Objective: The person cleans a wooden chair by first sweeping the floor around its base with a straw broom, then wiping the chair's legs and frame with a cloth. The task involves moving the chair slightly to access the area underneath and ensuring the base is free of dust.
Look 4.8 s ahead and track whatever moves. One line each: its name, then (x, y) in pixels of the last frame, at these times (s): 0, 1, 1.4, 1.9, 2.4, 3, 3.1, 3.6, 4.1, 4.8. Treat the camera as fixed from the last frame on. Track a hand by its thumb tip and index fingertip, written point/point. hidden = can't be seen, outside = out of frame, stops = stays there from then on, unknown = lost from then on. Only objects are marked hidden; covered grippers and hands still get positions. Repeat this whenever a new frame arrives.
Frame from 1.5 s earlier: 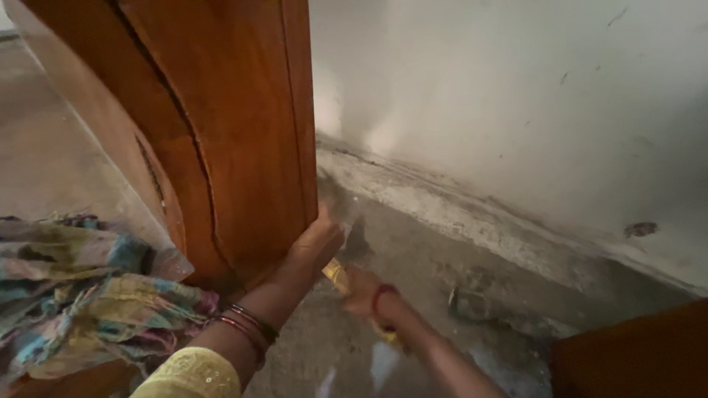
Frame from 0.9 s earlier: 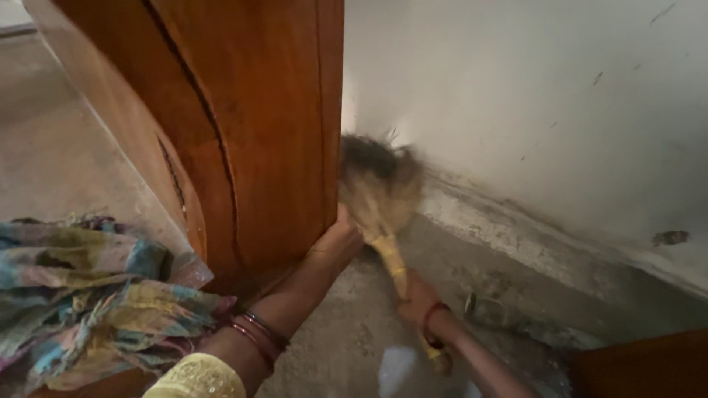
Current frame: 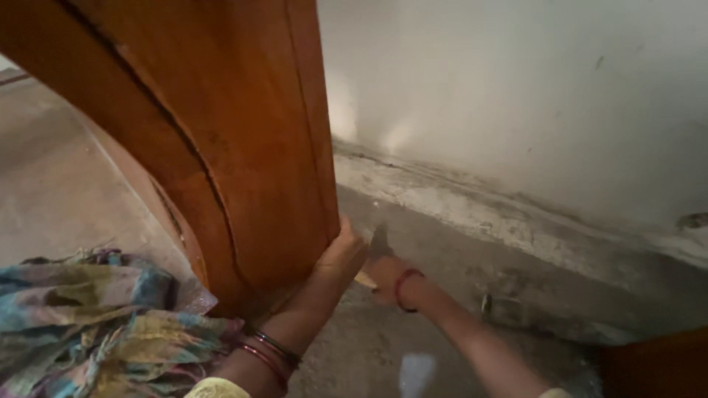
straw hand broom: (363, 279) (424, 232) (358, 271) (414, 260) (441, 255) (359, 226) (351, 196) (367, 274) (381, 246) (390, 252)
left hand: (355, 250)/(347, 246) (341, 269)/(337, 249) (358, 244)/(355, 224) (352, 253)/(341, 250) (354, 261)/(345, 246) (354, 247)/(342, 245) (355, 247)/(343, 246) (352, 250)/(343, 247) (361, 244)/(352, 235) (363, 239)/(355, 230)
right hand: (377, 296)/(367, 271) (422, 298)/(437, 277) (386, 330)/(387, 300) (406, 327)/(417, 311) (406, 320)/(432, 308) (401, 277)/(395, 260) (376, 244)/(384, 212) (389, 299)/(371, 265) (401, 322)/(409, 292) (400, 338)/(408, 314)

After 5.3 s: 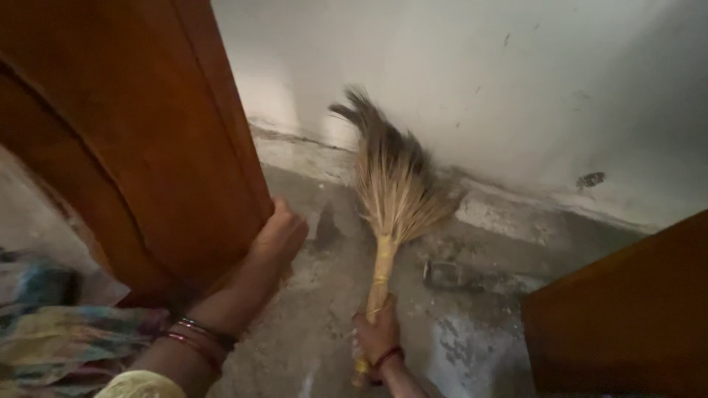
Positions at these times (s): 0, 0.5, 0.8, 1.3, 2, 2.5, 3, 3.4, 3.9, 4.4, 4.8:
straw hand broom: (387, 242) (304, 244) (364, 210) (302, 220) (303, 259) (300, 195) (302, 180) (309, 254) (347, 215) (313, 211) (320, 240)
left hand: (283, 256)/(275, 237) (282, 245)/(274, 235) (286, 242)/(276, 236) (290, 237)/(279, 235) (289, 245)/(279, 242) (285, 247)/(277, 240) (282, 251)/(277, 237) (290, 243)/(283, 234) (283, 249)/(276, 237) (291, 242)/(285, 230) (298, 234)/(286, 227)
right hand: (357, 314)/(377, 298) (332, 313)/(339, 282) (371, 274)/(384, 258) (349, 282)/(350, 251) (346, 294)/(339, 263) (322, 247)/(333, 221) (342, 233)/(348, 201) (318, 272)/(308, 243) (365, 279)/(375, 255) (351, 285)/(362, 253) (332, 321)/(341, 298)

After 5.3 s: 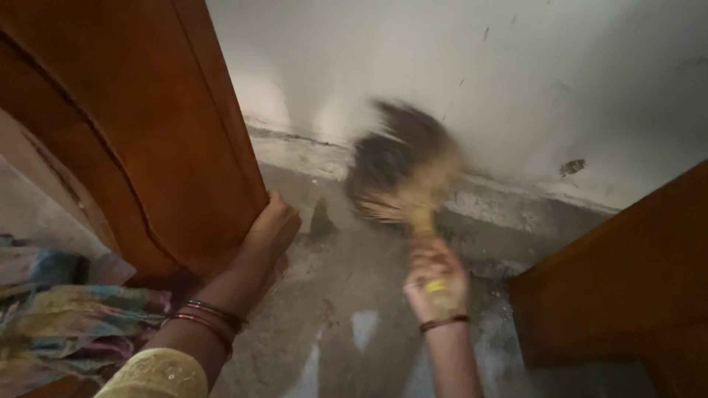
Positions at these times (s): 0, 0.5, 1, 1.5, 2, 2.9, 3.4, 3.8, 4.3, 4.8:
straw hand broom: (421, 216) (341, 211) (492, 243) (361, 223) (443, 219) (296, 217) (267, 209) (262, 162) (266, 160) (296, 166)
left hand: (281, 237)/(271, 229) (278, 241)/(269, 230) (280, 233)/(271, 224) (277, 244)/(270, 224) (285, 231)/(275, 226) (290, 245)/(281, 240) (222, 103)/(203, 66) (230, 129)/(230, 76) (228, 141)/(193, 133) (231, 115)/(201, 124)
right hand: (444, 245)/(434, 240) (345, 265)/(326, 263) (459, 272)/(457, 274) (397, 263)/(386, 261) (375, 284)/(379, 290) (313, 233)/(298, 198) (295, 230)/(277, 198) (299, 203)/(293, 186) (300, 202)/(298, 189) (321, 218)/(319, 188)

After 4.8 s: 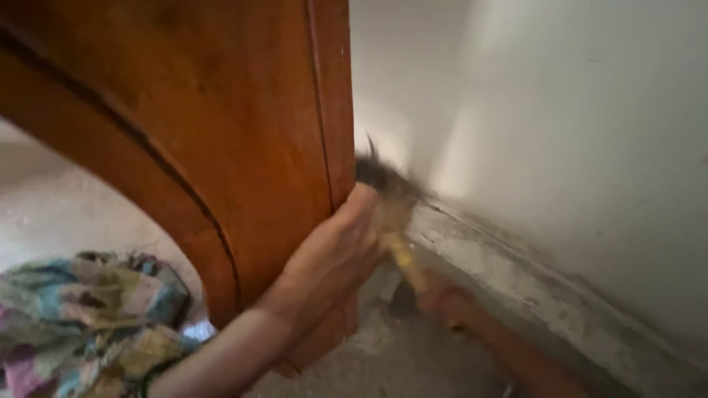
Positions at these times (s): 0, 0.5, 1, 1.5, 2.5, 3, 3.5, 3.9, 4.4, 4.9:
straw hand broom: (394, 241) (421, 232) (382, 162) (384, 193) (426, 274) (435, 291) (459, 271) (460, 291) stops
multicolored checked cloth: (88, 321) (88, 321) (88, 321) (88, 321) (88, 321) (88, 321) (88, 321) (88, 321) (88, 321) (247, 378)
left hand: (357, 229)/(328, 233) (358, 236)/(333, 241) (363, 240)/(338, 242) (362, 249)/(343, 249) (368, 235)/(344, 241) (365, 235)/(342, 233) (364, 228)/(338, 229) (367, 258)/(351, 244) (147, 359)/(78, 272) outside/(198, 395)
right hand: (408, 305)/(413, 269) (421, 309)/(423, 290) (439, 246)/(453, 223) (442, 255)/(440, 232) (489, 338)/(480, 308) (486, 369)/(478, 333) (502, 327)/(503, 301) (508, 345)/(517, 298) (456, 300)/(459, 257) (431, 300)/(439, 263)

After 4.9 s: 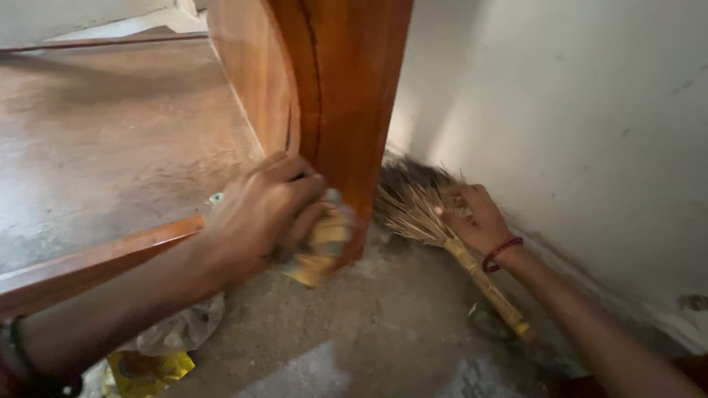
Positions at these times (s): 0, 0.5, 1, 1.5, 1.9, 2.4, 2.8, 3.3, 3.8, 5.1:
multicolored checked cloth: (313, 234) (443, 233) (394, 245) (401, 264) (406, 274) (406, 274) (395, 273) (393, 271) (393, 267) (392, 275)
left hand: (318, 206)/(314, 196) (436, 190)/(449, 163) (351, 209)/(380, 188) (369, 204)/(385, 185) (348, 241)/(360, 225) (343, 238)/(382, 212) (362, 270)/(389, 230) (371, 261)/(407, 237) (338, 257)/(371, 248) (332, 249)/(379, 222)
right hand: (439, 213)/(446, 193) (446, 207)/(432, 198) (391, 248)/(392, 229) (375, 270)/(378, 249) (376, 263)/(373, 251) (375, 268)/(374, 250) (373, 294)/(377, 267) (374, 280)/(375, 270) (368, 281)/(374, 264) (368, 271)/(370, 251)

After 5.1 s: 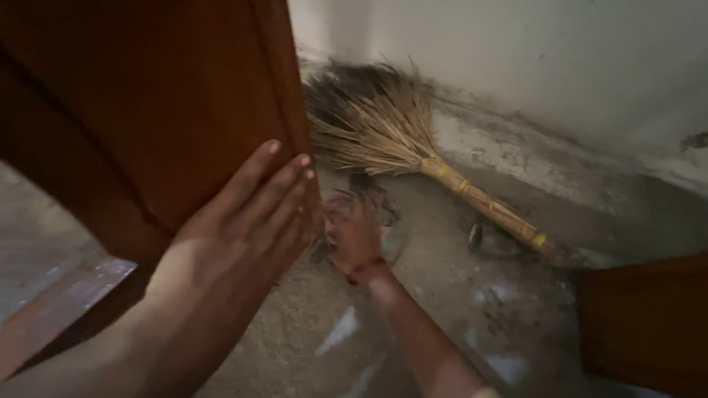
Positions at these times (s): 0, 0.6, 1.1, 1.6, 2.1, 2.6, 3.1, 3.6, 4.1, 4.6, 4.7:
multicolored checked cloth: (363, 223) (361, 215) (361, 224) (360, 220) (353, 234) (355, 238) (343, 245) (360, 239) (360, 225) (373, 223) (368, 224)
left hand: (257, 282)/(323, 204) (247, 284)/(315, 200) (246, 277)/(322, 200) (247, 271)/(321, 210) (258, 266)/(323, 208) (269, 260)/(316, 200) (270, 253)/(314, 194) (265, 255)/(304, 195) (265, 257)/(306, 199) (269, 255)/(310, 196) (265, 258)/(312, 195)
right hand: (331, 241)/(326, 213) (339, 246)/(331, 216) (310, 287)/(316, 276) (336, 237)/(342, 210) (326, 266)/(323, 247) (337, 284)/(331, 246) (364, 220)/(365, 213) (428, 192)/(420, 202) (335, 241)/(329, 218) (338, 249)/(334, 232) (337, 252)/(330, 236)

